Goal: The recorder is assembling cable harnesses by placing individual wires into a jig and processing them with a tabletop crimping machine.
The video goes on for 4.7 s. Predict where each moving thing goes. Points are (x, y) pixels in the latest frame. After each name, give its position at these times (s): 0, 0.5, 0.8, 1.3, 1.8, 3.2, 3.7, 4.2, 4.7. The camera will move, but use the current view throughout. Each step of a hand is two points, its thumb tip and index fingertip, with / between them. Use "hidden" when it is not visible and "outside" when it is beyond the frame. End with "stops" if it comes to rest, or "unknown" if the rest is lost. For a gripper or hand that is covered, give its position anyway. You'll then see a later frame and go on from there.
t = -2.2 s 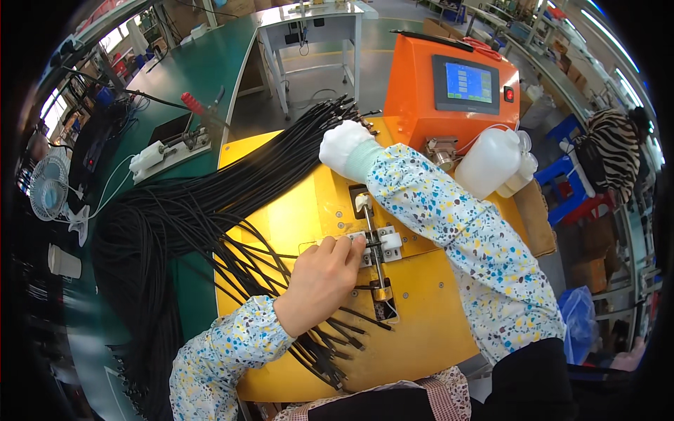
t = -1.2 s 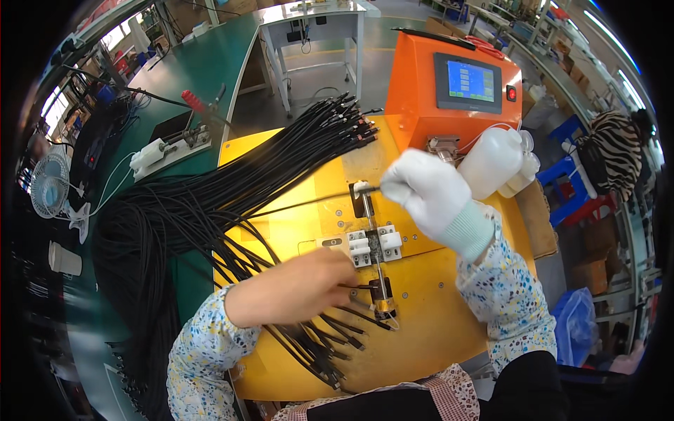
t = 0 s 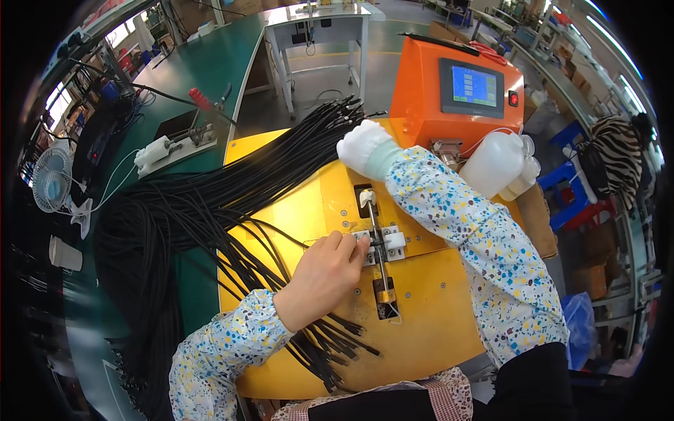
black cable with connector: (286, 236) (286, 217) hidden hidden hidden hidden hidden hidden hidden
black cable with connector: hidden (331, 157) (328, 160) (369, 248) (372, 263) (369, 245) hidden hidden hidden
black cable with connector: hidden hidden hidden hidden hidden (330, 155) (317, 188) (291, 219) (297, 207)
left hand: (349, 264)/(364, 240) (341, 253)/(347, 238) (337, 279)/(339, 270) (357, 260)/(360, 249) (369, 274)/(370, 265) (343, 261)/(359, 237) (331, 263)/(339, 253) (361, 259)/(358, 252) (354, 256)/(363, 238)
right hand: (361, 156)/(364, 157) (363, 147)/(367, 146) (374, 157)/(368, 147) (398, 242)/(391, 238) (386, 260)/(387, 254) (378, 141)/(374, 136) (404, 175)/(412, 170) (393, 245)/(392, 243) (389, 238)/(390, 233)

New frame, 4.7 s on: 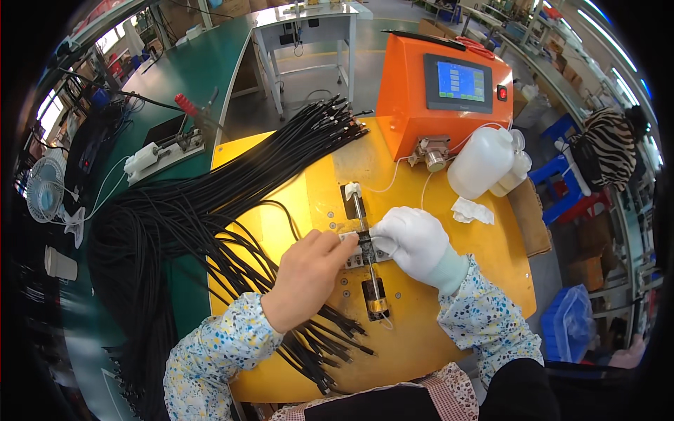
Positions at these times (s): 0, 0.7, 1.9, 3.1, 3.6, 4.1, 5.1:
black cable with connector: hidden hidden hidden (301, 140) (273, 234) (278, 236) (275, 240)
left hand: (343, 258)/(352, 240) (337, 266)/(353, 241) (330, 268)/(351, 249) (329, 254)/(337, 240) (357, 271)/(356, 244) (355, 260)/(353, 255) (334, 306)/(351, 245)
right hand: (378, 239)/(379, 234) (324, 151)/(317, 140) (379, 245)/(378, 239) (340, 126)/(337, 121) (368, 263)/(359, 253) (381, 253)/(376, 247) (352, 156)/(351, 155)

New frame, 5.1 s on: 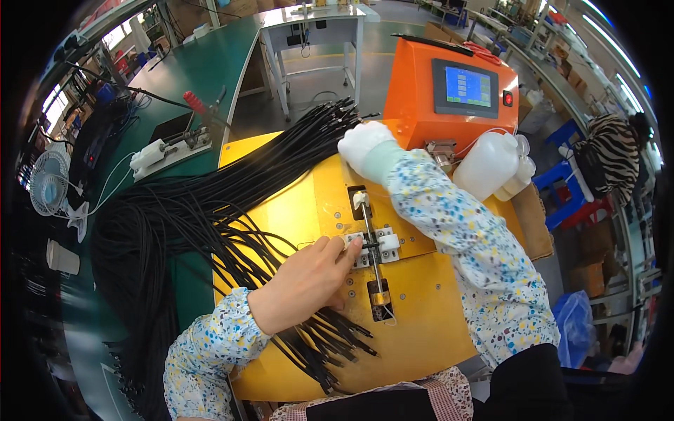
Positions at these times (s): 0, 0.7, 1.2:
black cable with connector: (316, 166) (307, 193) (279, 237)
left hand: (338, 305)/(356, 245) (334, 261)/(336, 248) (338, 267)/(355, 246)
right hand: (358, 156)/(357, 156) (390, 186)/(390, 177) (385, 245)/(384, 241)

